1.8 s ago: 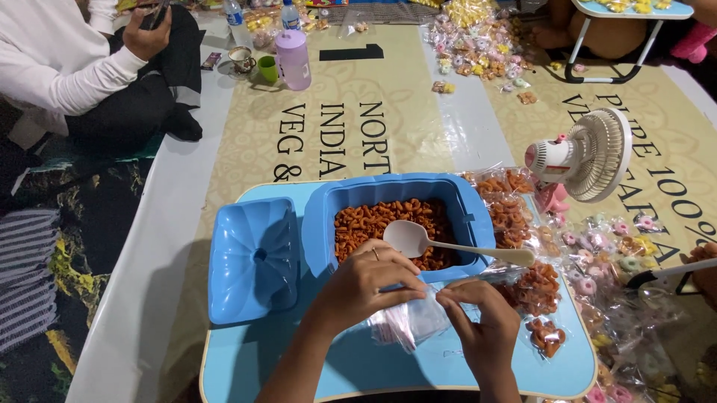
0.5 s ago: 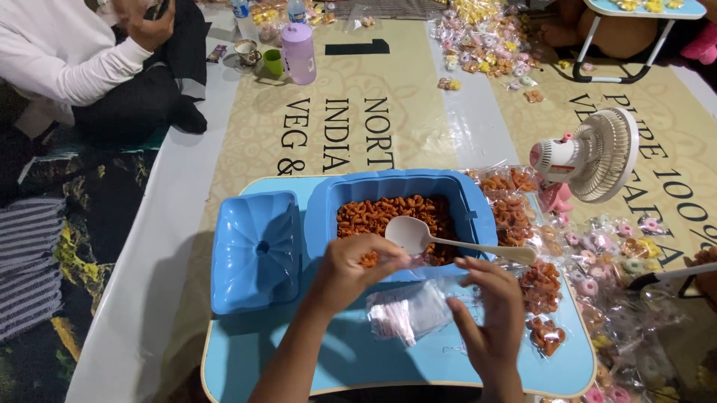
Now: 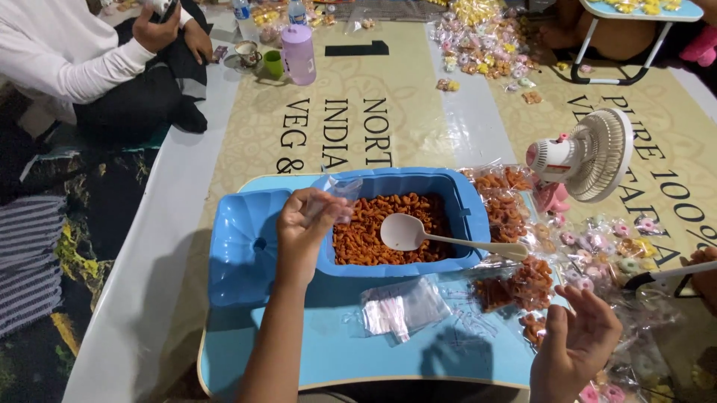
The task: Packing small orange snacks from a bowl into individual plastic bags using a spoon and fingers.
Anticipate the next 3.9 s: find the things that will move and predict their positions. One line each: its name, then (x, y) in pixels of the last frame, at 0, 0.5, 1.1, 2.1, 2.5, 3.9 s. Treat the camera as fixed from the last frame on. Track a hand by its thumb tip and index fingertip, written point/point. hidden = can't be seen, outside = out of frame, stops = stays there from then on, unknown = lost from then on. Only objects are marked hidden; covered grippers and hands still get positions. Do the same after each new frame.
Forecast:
white plastic spoon: (445, 240) (445, 240) (450, 218) (429, 230) (415, 248) (459, 226)
right hand: (558, 307)/(585, 296) (490, 271)/(514, 243) (492, 240)/(487, 236) (463, 267)/(453, 257) (449, 291)/(438, 273) (502, 256)/(493, 252)

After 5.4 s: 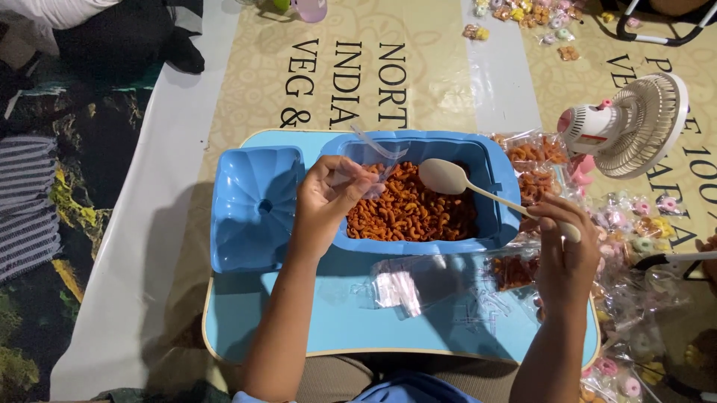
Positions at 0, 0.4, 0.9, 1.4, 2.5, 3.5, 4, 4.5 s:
white plastic spoon: (490, 196) (490, 198) (475, 198) (472, 199) (480, 193) (475, 196) (470, 196) (469, 195)
right hand: (548, 219)/(531, 212) (559, 205)/(537, 205) (538, 205)/(518, 203) (533, 200)/(516, 199) (548, 193)/(527, 195) (541, 195)/(519, 193) (536, 191)/(515, 194) (534, 187)/(514, 192)

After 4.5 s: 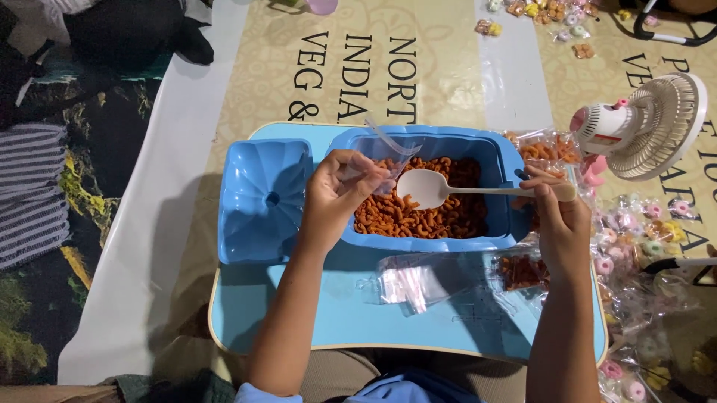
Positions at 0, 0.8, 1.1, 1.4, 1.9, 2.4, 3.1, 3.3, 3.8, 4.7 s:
white plastic spoon: (476, 190) (471, 193) (471, 193) (472, 193) (473, 192) (466, 194) (468, 194) (472, 196) (476, 196) (586, 158)
small clear plastic bag: (389, 160) (388, 159) (388, 158) (388, 158) (387, 160) (388, 160) (388, 159) (388, 159) (388, 159) (432, 169)
left hand: (378, 177)/(369, 170) (378, 179)/(371, 171) (377, 179)/(371, 171) (379, 179)/(370, 172) (378, 179)/(371, 172) (378, 179)/(371, 171) (378, 178)/(370, 170) (378, 178)/(370, 171) (378, 177)/(370, 170) (425, 175)/(419, 168)
right hand: (543, 184)/(522, 188) (540, 188)/(518, 193) (540, 189)/(518, 190) (543, 189)/(518, 191) (544, 184)/(520, 187) (528, 192)/(510, 198) (530, 191)/(509, 199) (536, 191)/(517, 192) (545, 192)/(526, 193) outside/(672, 172)

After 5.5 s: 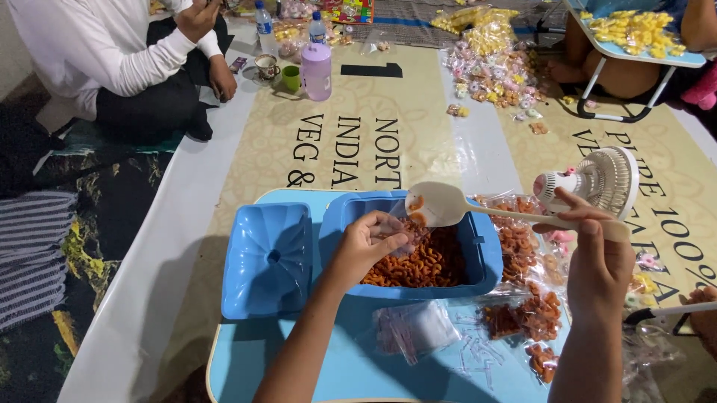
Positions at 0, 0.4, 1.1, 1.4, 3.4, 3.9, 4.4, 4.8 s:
white plastic spoon: (504, 214) (505, 214) (494, 245) (473, 271) (461, 266) stops
small clear plastic bag: (408, 224) (405, 226) (387, 204) (384, 207) (387, 201) stops
left hand: (405, 237)/(401, 231) (401, 238)/(403, 222) (390, 228)/(388, 205) (392, 228)/(387, 203) (397, 223)/(388, 194) (398, 223)/(390, 193) (398, 222)/(390, 194) (392, 222)/(387, 200)
right hand: (590, 222)/(563, 219) (593, 239)/(567, 232) (568, 274)/(541, 273) (536, 299)/(517, 288) unknown

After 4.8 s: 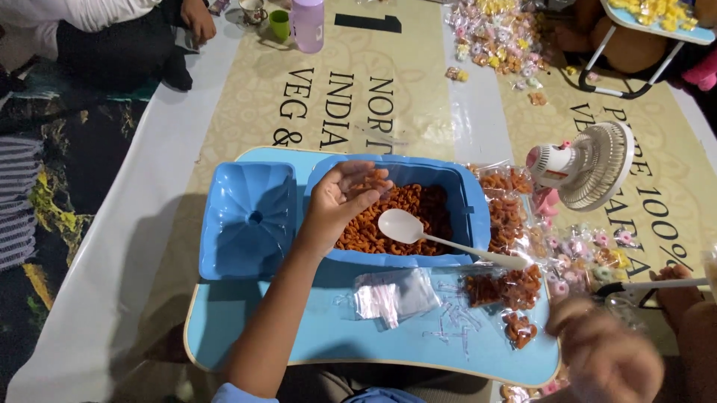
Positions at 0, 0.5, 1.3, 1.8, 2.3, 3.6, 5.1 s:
white plastic spoon: (444, 241) (438, 244) (420, 215) (450, 226) (429, 227) (507, 180) (449, 210)
small clear plastic bag: (371, 169) (364, 169) (359, 168) (362, 169) (361, 169) (380, 181) (362, 167)
right hand: (609, 279)/(600, 267) (494, 284)/(505, 242) (462, 243)/(452, 230) (508, 257)/(499, 248) (487, 247)/(479, 241) (581, 200)/(570, 198) (503, 238)/(497, 228)

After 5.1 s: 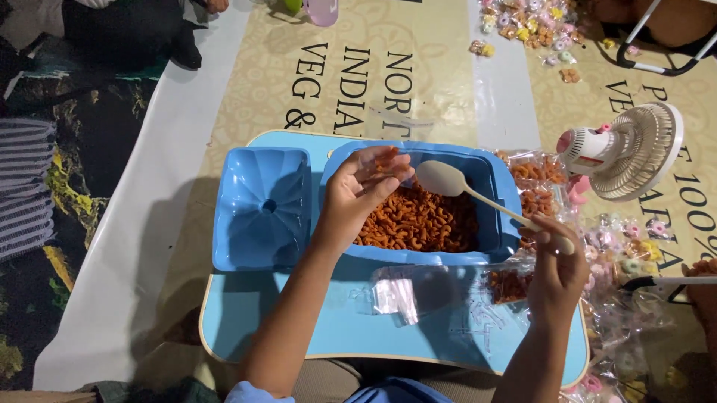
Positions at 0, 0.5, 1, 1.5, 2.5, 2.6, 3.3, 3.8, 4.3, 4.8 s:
white plastic spoon: (486, 201) (480, 198) (482, 226) (440, 243) (509, 222) (502, 220) (462, 223) (458, 226) (465, 226) (528, 210)
right hand: (545, 232)/(538, 221) (534, 234)/(525, 221) (545, 262)/(532, 251) (502, 271)/(491, 272) (563, 258)/(558, 245) (557, 254)/(551, 243) (514, 245)/(505, 239) (511, 245)/(503, 240) (524, 247)/(515, 244) (599, 239)/(587, 237)

